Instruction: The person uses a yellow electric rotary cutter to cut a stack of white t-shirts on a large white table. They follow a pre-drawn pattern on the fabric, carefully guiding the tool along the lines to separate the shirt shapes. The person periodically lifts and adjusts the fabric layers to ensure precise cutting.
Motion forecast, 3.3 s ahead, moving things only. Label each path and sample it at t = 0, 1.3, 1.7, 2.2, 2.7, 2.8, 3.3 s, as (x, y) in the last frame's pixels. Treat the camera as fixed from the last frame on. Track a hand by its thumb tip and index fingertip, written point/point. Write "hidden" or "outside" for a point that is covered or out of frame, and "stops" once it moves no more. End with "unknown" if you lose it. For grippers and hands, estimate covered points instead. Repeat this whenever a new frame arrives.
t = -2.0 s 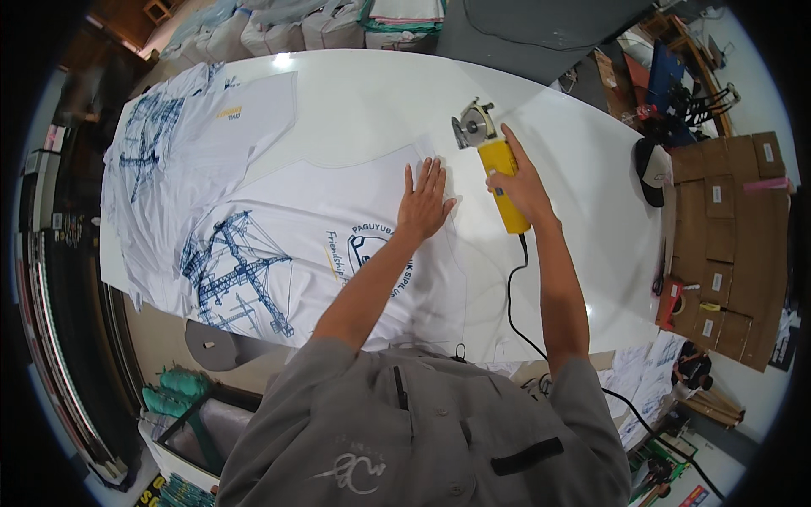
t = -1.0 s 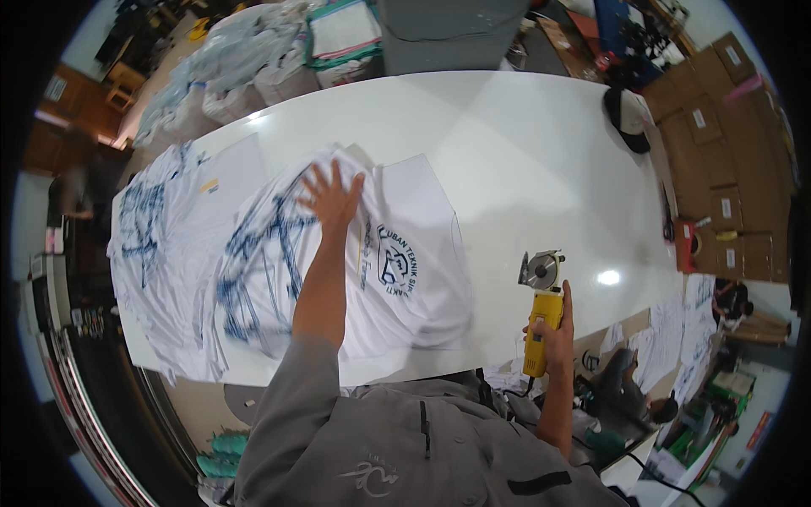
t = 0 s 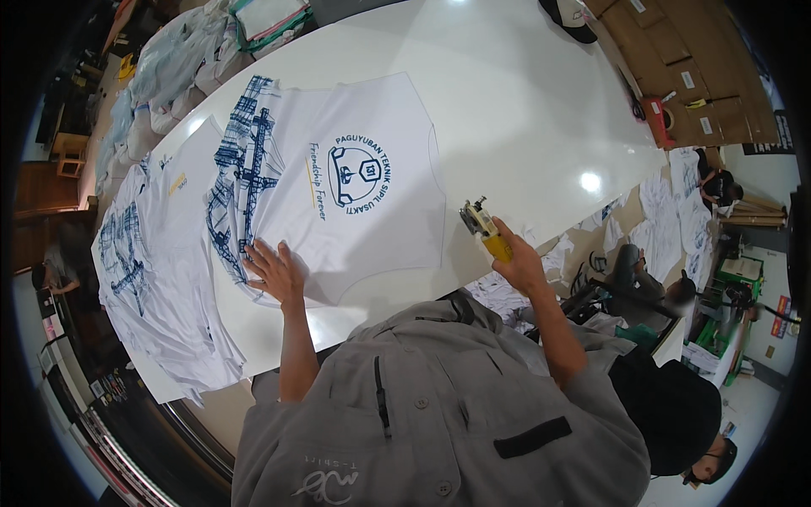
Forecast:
yellow electric rotary cutter: (492, 238) (465, 209) (454, 201) (445, 183) (442, 164) (443, 159) (496, 102)
right hand: (496, 262)/(496, 217) (474, 231)/(472, 183) (460, 219)/(468, 172) (450, 193)/(464, 148) (442, 170)/(464, 130) (443, 164)/(465, 125) (493, 104)/(515, 79)

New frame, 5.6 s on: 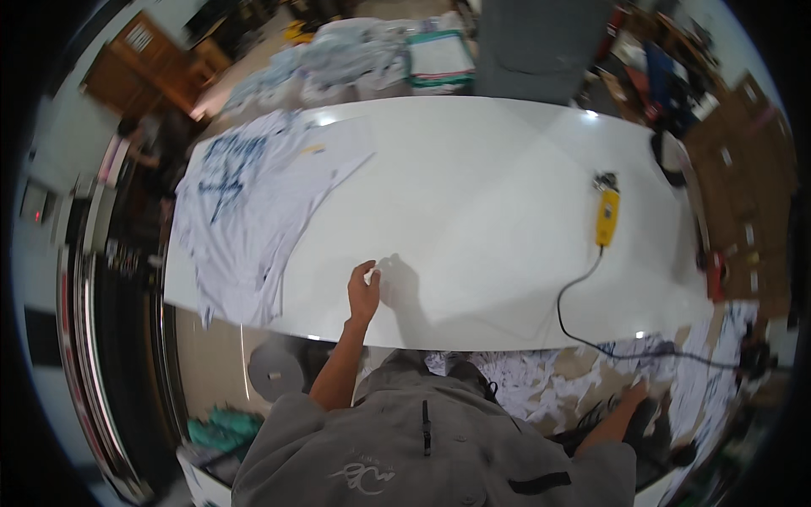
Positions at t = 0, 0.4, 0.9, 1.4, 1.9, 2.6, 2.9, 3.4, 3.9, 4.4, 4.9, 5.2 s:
yellow electric rotary cutter: (607, 212) (607, 212) (607, 212) (607, 212) (607, 212) (607, 212) (607, 212) (607, 212) (607, 212) (605, 205) (605, 218) (586, 266)
white printed fabric sheet with '131' badge: (253, 196) (255, 209) (253, 226) (237, 227) (320, 206) (264, 70) (260, 141) (307, 180) (346, 204) (416, 183) stops
left hand: (370, 273)/(367, 265) (288, 289)/(276, 284) (364, 303)/(364, 298) (247, 271)/(255, 259) (223, 224)/(229, 218) (88, 145)/(98, 124) (154, 214)/(161, 202) (223, 258)/(230, 264) (237, 301)/(244, 309) (284, 298)/(262, 300) (322, 324)/(304, 315) (360, 311)/(354, 297)
right hand: (627, 375)/(636, 373) (506, 381)/(511, 382) (354, 273)/(352, 284) (447, 296)/(430, 282) (546, 139)/(539, 136) (659, 97)/(644, 80) (581, 169)/(575, 167) (549, 224)/(551, 227) (569, 289)/(573, 295) (598, 219)/(618, 224) (602, 212)/(600, 223) (596, 265)/(582, 263)

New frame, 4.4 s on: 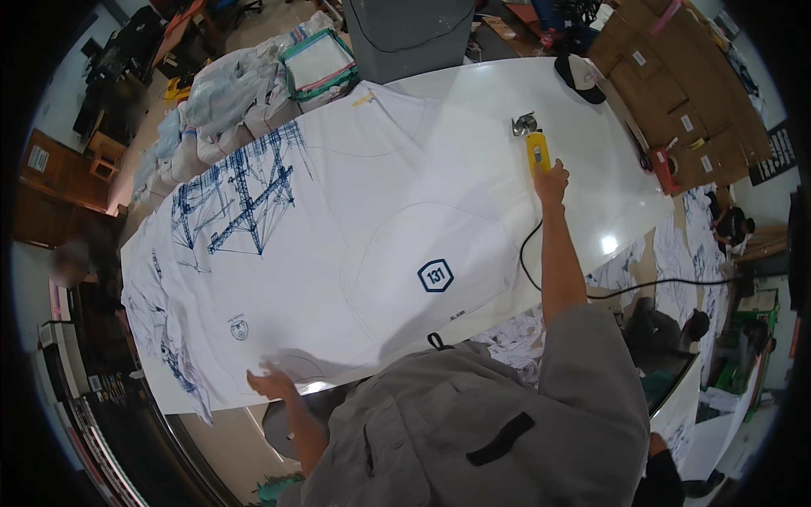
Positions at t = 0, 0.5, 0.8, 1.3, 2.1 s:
yellow electric rotary cutter: (536, 150) (539, 162) (536, 222) (413, 379) (385, 389)
white printed fabric sheet with '131' badge: (342, 241) (342, 241) (342, 241) (257, 321) (244, 328)
left hand: (266, 361)/(248, 373) (310, 373)/(290, 371) (338, 347)/(327, 338) (373, 355)/(370, 349) (364, 363)/(365, 358)
right hand: (533, 165)/(555, 162) (535, 156)/(537, 166) (548, 215)/(532, 216) (426, 391)/(445, 352) (409, 397)/(416, 361)

